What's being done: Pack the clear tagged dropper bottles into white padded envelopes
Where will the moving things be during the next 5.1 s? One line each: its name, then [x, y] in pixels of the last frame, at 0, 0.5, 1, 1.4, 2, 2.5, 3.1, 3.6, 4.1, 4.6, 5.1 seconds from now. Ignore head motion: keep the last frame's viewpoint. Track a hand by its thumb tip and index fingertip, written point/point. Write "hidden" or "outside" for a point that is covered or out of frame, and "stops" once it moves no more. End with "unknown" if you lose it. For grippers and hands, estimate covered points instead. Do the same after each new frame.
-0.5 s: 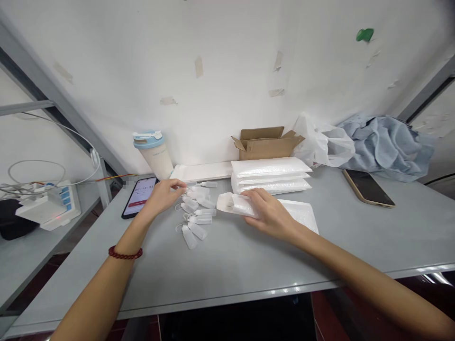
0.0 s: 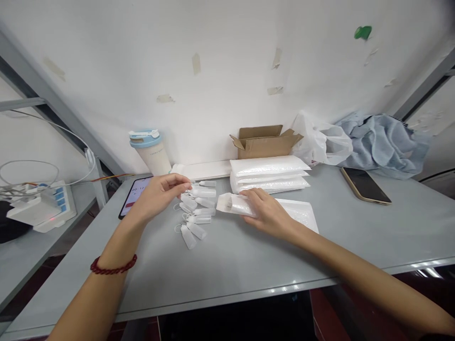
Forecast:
white padded envelope: [272, 211] [271, 213] [271, 212] [272, 211] [272, 215] [272, 212] [272, 213] [270, 208] [283, 228] [255, 211] [266, 218]
clear tagged dropper bottle: [202, 190] [227, 210] hidden hidden hidden hidden hidden hidden hidden hidden hidden
clear tagged dropper bottle: hidden hidden [197, 190] [198, 183] [228, 208] hidden hidden hidden hidden hidden hidden
clear tagged dropper bottle: hidden hidden hidden hidden hidden [199, 194] [198, 192] [193, 186] [195, 191] [210, 202] hidden
left hand: [191, 185]/[192, 188] [226, 209]/[230, 213] [187, 188]/[188, 184] [187, 187]/[188, 189] [226, 209]/[228, 210] [184, 197]/[187, 196] [188, 199]/[186, 202] [185, 182]/[182, 186] [191, 187]/[188, 191] [207, 196]/[210, 201] [233, 223]/[218, 228]
right hand: [246, 215]/[238, 196] [243, 221]/[234, 203] [246, 216]/[236, 198] [247, 214]/[238, 197] [244, 220]/[235, 204] [244, 215]/[238, 199] [245, 215]/[238, 199] [246, 213]/[240, 195] [279, 246]/[283, 198] [253, 223]/[245, 204] [243, 236]/[231, 218]

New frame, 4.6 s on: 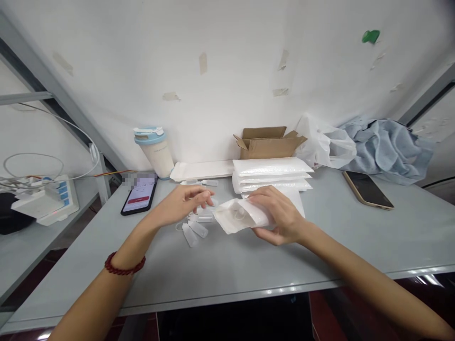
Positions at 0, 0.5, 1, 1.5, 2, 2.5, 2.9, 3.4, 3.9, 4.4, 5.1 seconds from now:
white padded envelope: hidden [265, 218] [260, 215] [274, 209] [288, 208] [291, 212] [289, 208] [287, 211] stops
white padded envelope: [203, 170] [203, 170] [203, 170] [203, 170] [203, 170] [203, 170] [203, 170] [203, 170] [205, 168] [204, 167] [186, 170]
left hand: [209, 195]/[212, 200] [235, 223]/[220, 227] [229, 212]/[220, 223] [231, 203]/[233, 207] [242, 219]/[244, 225] [246, 222]/[249, 223] [241, 220]/[242, 215] [181, 181]/[183, 181] [181, 182]/[184, 180] [181, 176]/[181, 170] [143, 162]/[136, 152]
right hand: [256, 223]/[248, 203] [245, 235]/[233, 217] [245, 218]/[232, 203] [251, 210]/[238, 203] [248, 210]/[248, 211] [251, 242]/[262, 228] [267, 223]/[265, 223] [272, 220]/[267, 225] [269, 221]/[267, 225] [266, 225]/[265, 224] [264, 197]/[268, 197]

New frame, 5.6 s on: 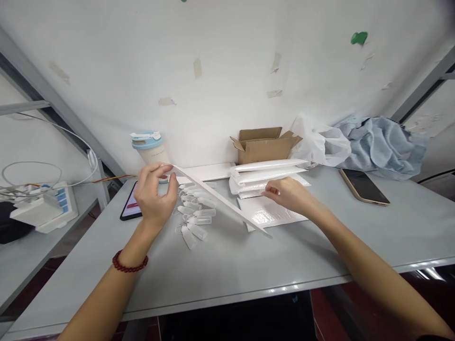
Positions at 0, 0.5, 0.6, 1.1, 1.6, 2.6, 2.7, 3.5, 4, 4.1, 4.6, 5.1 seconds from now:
white padded envelope: [217, 197] [262, 205] [275, 214] [270, 228] [260, 215] [267, 207] [267, 207] [271, 202] [272, 200] [270, 201] [267, 210] [269, 202]
clear tagged dropper bottle: hidden hidden hidden hidden hidden [207, 214] [203, 203] [214, 207] [220, 211] [208, 192] [223, 209] hidden
clear tagged dropper bottle: hidden hidden hidden hidden hidden hidden [204, 214] [231, 220] [207, 215] [209, 213] stops
left hand: [173, 174]/[174, 169] [205, 199]/[214, 196] [213, 208]/[223, 206] [214, 204]/[217, 207] [229, 213]/[229, 213] [205, 222]/[210, 219] [204, 208]/[206, 204] [216, 209]/[216, 214] [206, 208]/[203, 214] [195, 193]/[192, 200] [225, 213]/[223, 223] [205, 219]/[202, 223]

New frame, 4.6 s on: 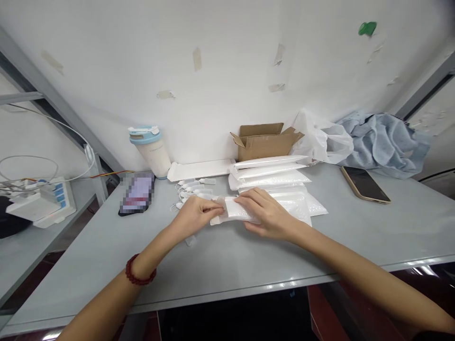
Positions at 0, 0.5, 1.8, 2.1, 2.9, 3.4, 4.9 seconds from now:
clear tagged dropper bottle: [209, 209] [211, 208] [222, 199] [222, 204] hidden hidden hidden
left hand: [224, 209]/[222, 219] [204, 215]/[201, 219] [221, 203]/[224, 203] [225, 208]/[229, 213] [221, 213]/[224, 221] [225, 221]/[227, 215] [229, 213]/[233, 205]
right hand: [246, 219]/[234, 203] [250, 205]/[243, 188] [248, 216]/[236, 198] [248, 218]/[235, 202] [248, 218]/[234, 201] [249, 213]/[237, 195] [250, 208]/[241, 207]

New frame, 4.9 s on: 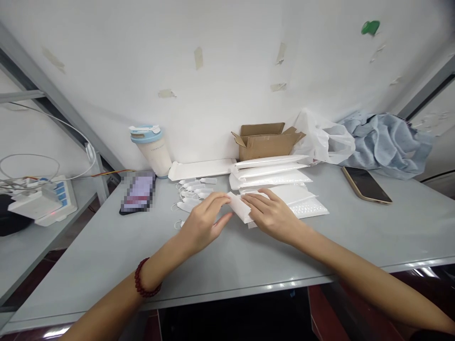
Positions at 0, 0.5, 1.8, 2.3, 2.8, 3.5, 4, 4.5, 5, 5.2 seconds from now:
white padded envelope: [270, 201] [270, 191] [287, 200] stops
white padded envelope: [200, 170] [200, 170] [209, 168] [209, 167] [201, 163] [205, 168] [197, 159] [238, 193] [242, 193] [247, 196]
left hand: [230, 213]/[234, 205] [234, 207]/[230, 219] [202, 176]/[202, 174] [198, 174]/[204, 171] [182, 160]/[188, 153] [188, 169]/[193, 168] [180, 165]/[188, 157] [235, 211]/[245, 202] [213, 187]/[214, 174] [213, 184]/[213, 179]
right hand: [251, 208]/[241, 207] [250, 207]/[252, 198] [278, 213]/[267, 211] [251, 229]/[252, 208] [247, 222]/[248, 204] [282, 178]/[266, 171] [285, 170]/[270, 161] [248, 226]/[244, 182] [252, 217]/[245, 182] [252, 218]/[243, 186]

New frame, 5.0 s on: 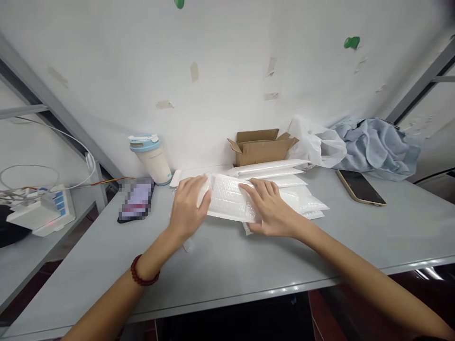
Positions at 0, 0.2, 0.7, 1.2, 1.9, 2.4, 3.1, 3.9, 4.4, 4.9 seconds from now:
white padded envelope: [238, 199] [242, 201] [263, 218] [262, 214] [267, 207] [265, 217] [265, 225] [266, 227] [266, 228] [268, 232]
clear tagged dropper bottle: [188, 245] [188, 245] hidden hidden [186, 240] [196, 191] [219, 201] hidden hidden hidden
clear tagged dropper bottle: hidden hidden hidden hidden hidden hidden hidden [207, 205] [218, 201] [225, 205]
left hand: [210, 193]/[211, 180] [210, 190]/[210, 185] [230, 208]/[212, 220] [229, 206]/[232, 205] [185, 246]/[193, 236] [196, 189]/[199, 186] [213, 198]/[212, 198] [208, 207]/[217, 201] [212, 193]/[206, 195] [224, 206]/[228, 215]
right hand: [249, 222]/[241, 187] [249, 223]/[239, 191] [244, 236]/[228, 207] [244, 234]/[225, 207] [246, 217]/[235, 203] [246, 216]/[239, 193] [242, 219]/[237, 198] [241, 221]/[236, 198] [241, 222]/[236, 198] [241, 223]/[234, 202]

